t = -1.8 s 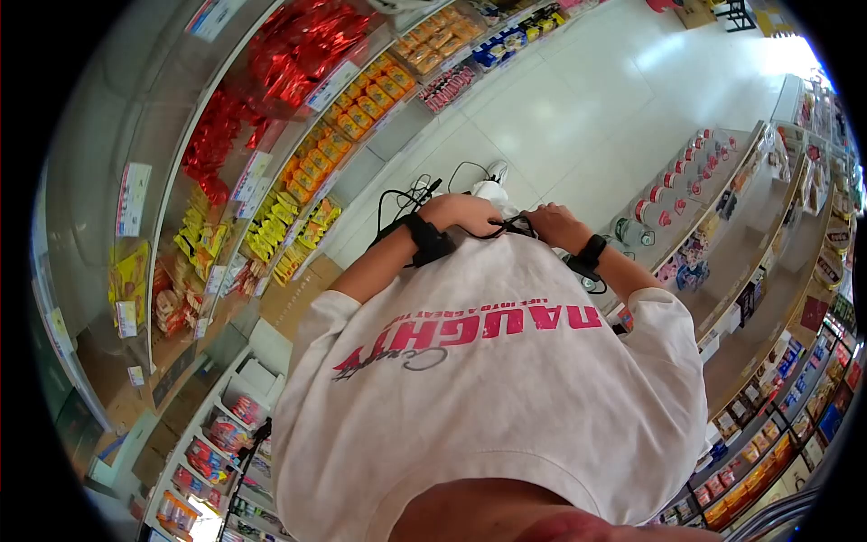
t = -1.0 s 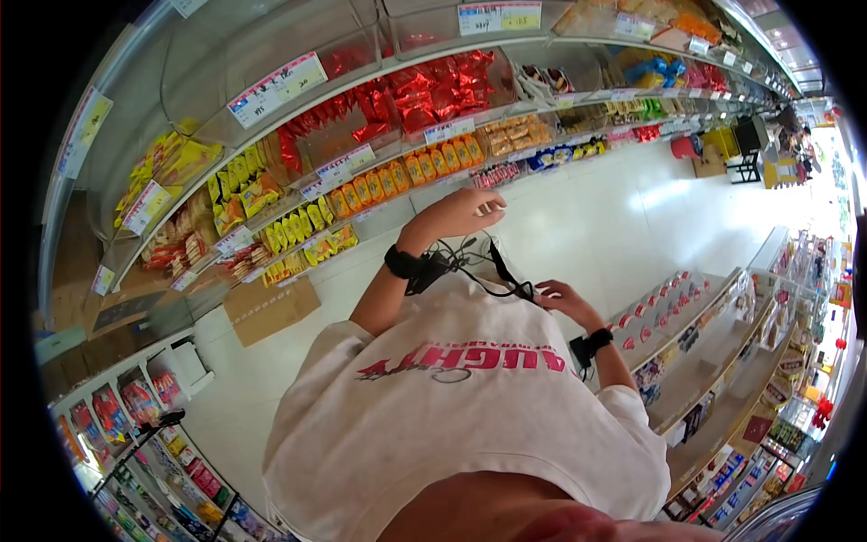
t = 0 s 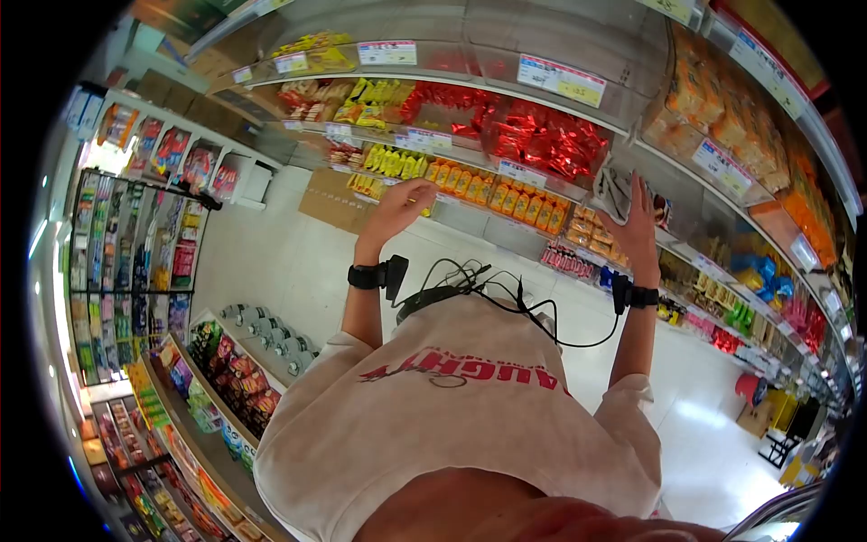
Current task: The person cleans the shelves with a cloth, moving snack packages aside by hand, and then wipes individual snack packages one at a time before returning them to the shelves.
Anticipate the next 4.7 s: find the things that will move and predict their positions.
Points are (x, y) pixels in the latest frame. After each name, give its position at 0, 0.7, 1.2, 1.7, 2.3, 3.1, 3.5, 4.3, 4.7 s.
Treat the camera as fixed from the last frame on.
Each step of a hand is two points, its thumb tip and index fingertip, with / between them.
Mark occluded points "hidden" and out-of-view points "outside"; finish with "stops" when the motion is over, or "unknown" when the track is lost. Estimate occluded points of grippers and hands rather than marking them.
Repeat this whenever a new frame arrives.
grey cleaning cloth: (612, 191) (560, 154) (498, 128) (423, 124) (408, 120) (440, 125) (495, 145) (574, 215) (582, 225)
red foil snack packet: hidden hidden hidden (391, 129) (357, 121) (385, 109) (427, 139) (535, 227) (536, 205)
left hand: (434, 194)/(435, 189) (463, 129)/(462, 119) (427, 111)/(431, 102) (392, 129)/(401, 124) (358, 123)/(365, 116) (382, 117)/(395, 122) (453, 146)/(474, 146) (546, 237)/(547, 224) (522, 203)/(525, 192)
right hand: (607, 210)/(637, 174) (554, 175)/(564, 157) (482, 135)/(499, 128) (407, 116)/(414, 114) (388, 118)/(396, 119) (416, 138)/(427, 124) (473, 174)/(485, 153) (564, 223)/(569, 214) (588, 225)/(577, 216)

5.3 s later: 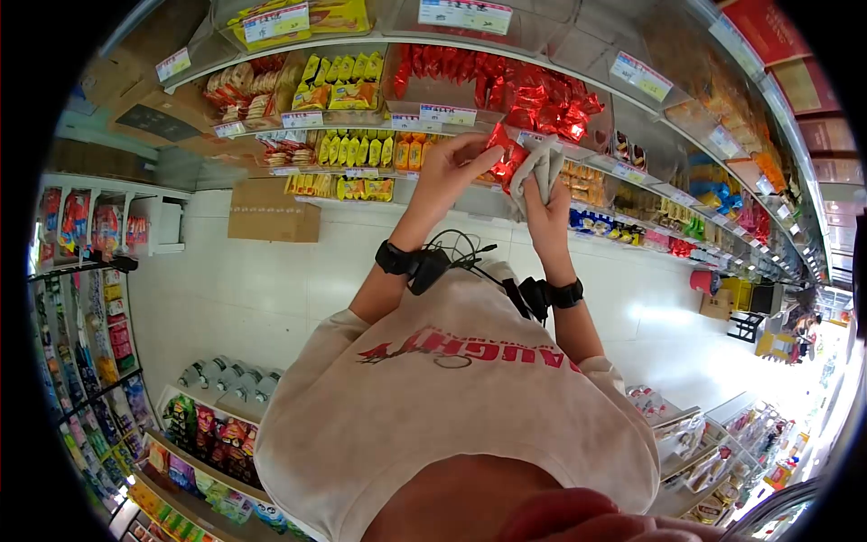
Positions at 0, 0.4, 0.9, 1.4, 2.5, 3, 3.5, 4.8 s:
grey cleaning cloth: (539, 169) (510, 186) (506, 167) (541, 180) (652, 226) (631, 217) (589, 197) (583, 131)
red foil snack packet: (505, 156) (472, 147) (464, 162) (504, 181) (634, 223) (612, 213) (572, 201) hidden
left hand: (495, 151)/(497, 139) (475, 135)/(470, 115) (466, 154)/(466, 133) (516, 188)/(505, 156) (630, 221)/(625, 214) (603, 205)/(601, 200) (571, 178)/(564, 169) (561, 111)/(572, 105)
right hand: (526, 175)/(522, 174) (509, 189)/(498, 166) (491, 180)/(486, 175) (536, 180)/(533, 168) (650, 227)/(645, 215) (629, 218)/(627, 203) (588, 198)/(582, 190) (586, 149)/(601, 118)

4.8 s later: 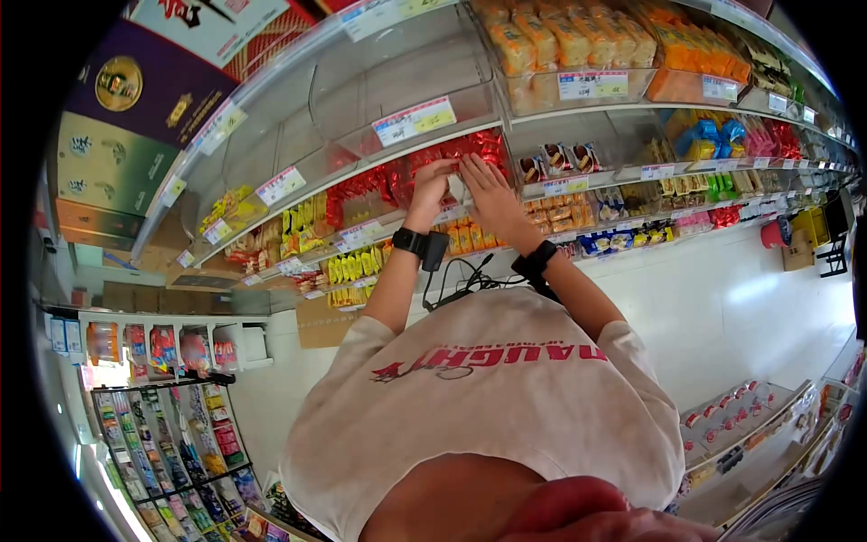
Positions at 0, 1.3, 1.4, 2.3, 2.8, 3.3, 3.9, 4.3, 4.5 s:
grey cleaning cloth: (457, 187) (409, 214) (402, 229) (362, 198) (352, 219) (334, 227) (313, 272) (304, 281) (319, 283)
red foil snack packet: hidden hidden hidden hidden hidden (313, 239) (278, 303) (290, 314) (293, 307)
left hand: (448, 174)/(458, 159) (266, 431)/(247, 422) (275, 419)/(266, 413) (361, 187)/(370, 193) (363, 186)/(366, 190) (311, 238)/(311, 232) (276, 306)/(277, 299) (286, 313)/(283, 304) (291, 306)/(285, 298)
right hand: (473, 201)/(465, 164) (403, 216)/(402, 197) (392, 229)/(393, 211) (363, 207)/(371, 197) (359, 228)/(360, 214) (329, 234)/(334, 230) (312, 289)/(313, 280) (296, 284)/(300, 278) (316, 291)/(317, 280)

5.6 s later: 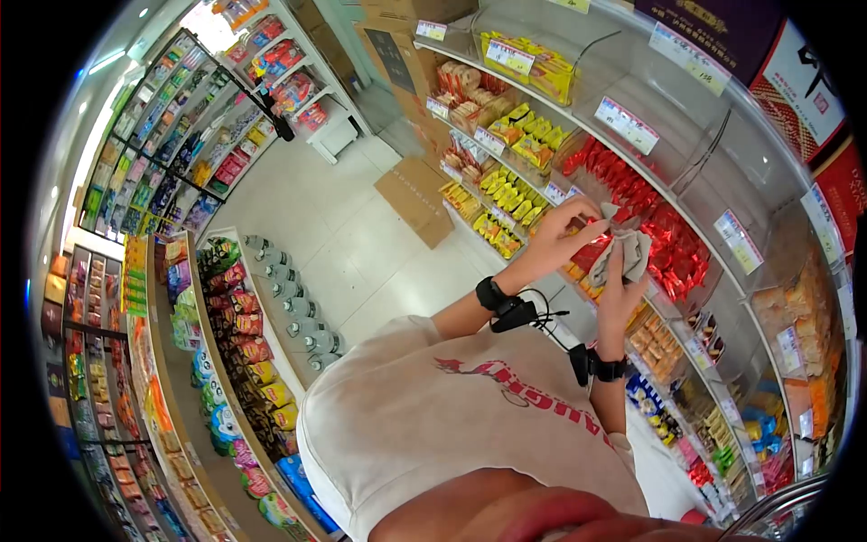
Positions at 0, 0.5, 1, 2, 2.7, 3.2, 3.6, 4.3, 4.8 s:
grey cleaning cloth: (623, 256) (636, 298) (641, 286) (518, 240) (491, 237) (476, 245) (496, 270) (598, 368) (652, 404)
red foil snack packet: (593, 241) (611, 285) (625, 266) (473, 224) (446, 225) (441, 239) (473, 254) (597, 332) (632, 394)
left hand: (602, 228)/(601, 224) (618, 281)/(617, 271) (618, 282)/(613, 258) (475, 239)/(480, 215) (443, 229)/(451, 228) (444, 237)/(448, 233) (467, 243)/(475, 245) (594, 332)/(599, 327) (630, 389)/(635, 381)
right hand: (617, 247)/(620, 237) (629, 286)/(628, 278) (639, 276)/(634, 272) (496, 229)/(510, 223) (478, 229)/(496, 221) (473, 229)/(482, 224) (480, 261)/(496, 253) (601, 355)/(600, 350) (656, 403)/(650, 391)

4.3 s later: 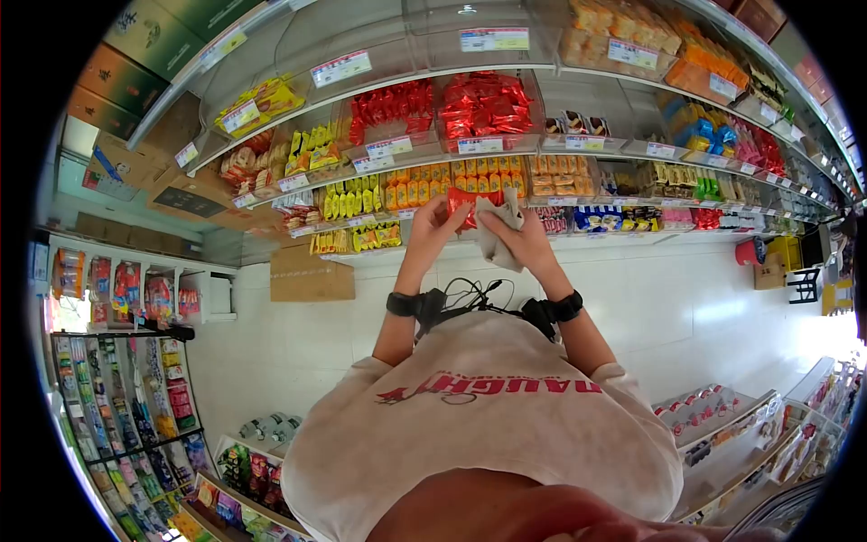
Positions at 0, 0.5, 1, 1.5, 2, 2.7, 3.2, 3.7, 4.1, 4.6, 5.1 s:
grey cleaning cloth: (500, 228) (578, 204) (578, 175) (508, 124) (516, 139) (499, 200) (422, 133) (415, 127) (411, 113) (374, 135) (415, 131)
red foil snack packet: (469, 207) (552, 215) (555, 172) (510, 99) (515, 95) hidden hidden hidden hidden hidden hidden
left hand: (465, 209)/(467, 202) (545, 214)/(543, 206) (541, 162)/(540, 161) (496, 101)/(499, 102) (510, 107)/(512, 104) (456, 162)/(456, 160) (369, 128)/(374, 120) (391, 124)/(392, 129) (401, 123)/(405, 126) (364, 95)/(371, 114) (398, 100)/(403, 120)
right hand: (487, 217)/(489, 216) (577, 200)/(566, 199) (569, 173)/(568, 176) (520, 141)/(506, 116) (513, 147)/(519, 130) (500, 182)/(494, 186) (422, 128)/(424, 131) (401, 117)/(418, 124) (401, 118)/(418, 122) (372, 135)/(375, 127) (404, 124)/(411, 129)

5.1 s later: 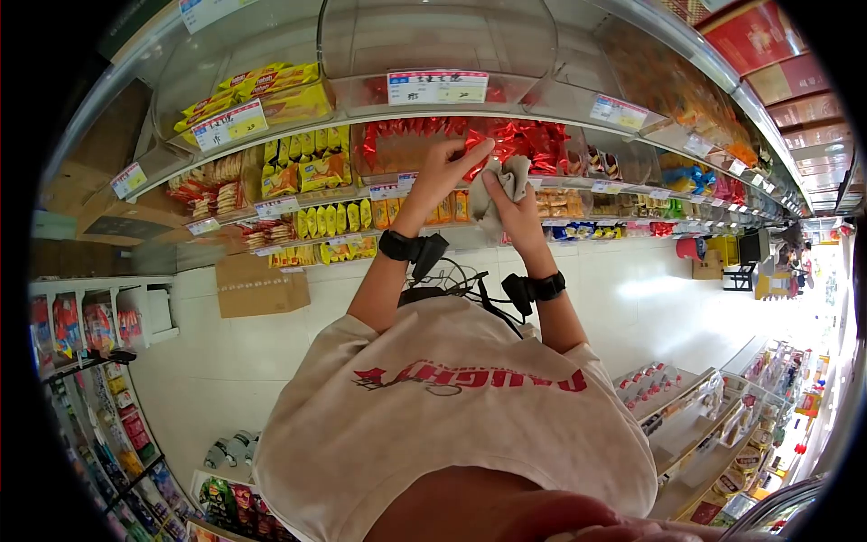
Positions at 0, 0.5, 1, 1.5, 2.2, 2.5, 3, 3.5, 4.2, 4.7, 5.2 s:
grey cleaning cloth: (500, 187) (611, 216) (656, 258) (628, 267) (551, 282) (501, 298) (465, 300) (522, 281) (610, 285) (653, 283) (658, 279)
red foil snack packet: (475, 152) (575, 199) (633, 241) (605, 260) (524, 274) (491, 286) (429, 285) (459, 274) (583, 283) (627, 287) (641, 279)
left hand: (489, 145)/(478, 165) (579, 210)/(575, 195) (631, 251)/(629, 225) (619, 260)/(610, 252) (521, 264)/(510, 254) (475, 265)/(490, 275) (416, 286)/(419, 284) (460, 281)/(447, 264) (596, 288)/(590, 268) (636, 295)/(626, 276) (641, 281)/(633, 263)
right hand: (488, 175)/(489, 180) (610, 208)/(600, 202) (652, 248)/(646, 248) (641, 263)/(624, 238) (537, 275)/(534, 266) (497, 294)/(502, 265) (456, 281)/(447, 265) (508, 269)/(505, 259) (608, 278)/(599, 271) (653, 278)/(644, 273) (662, 273)/(655, 264)

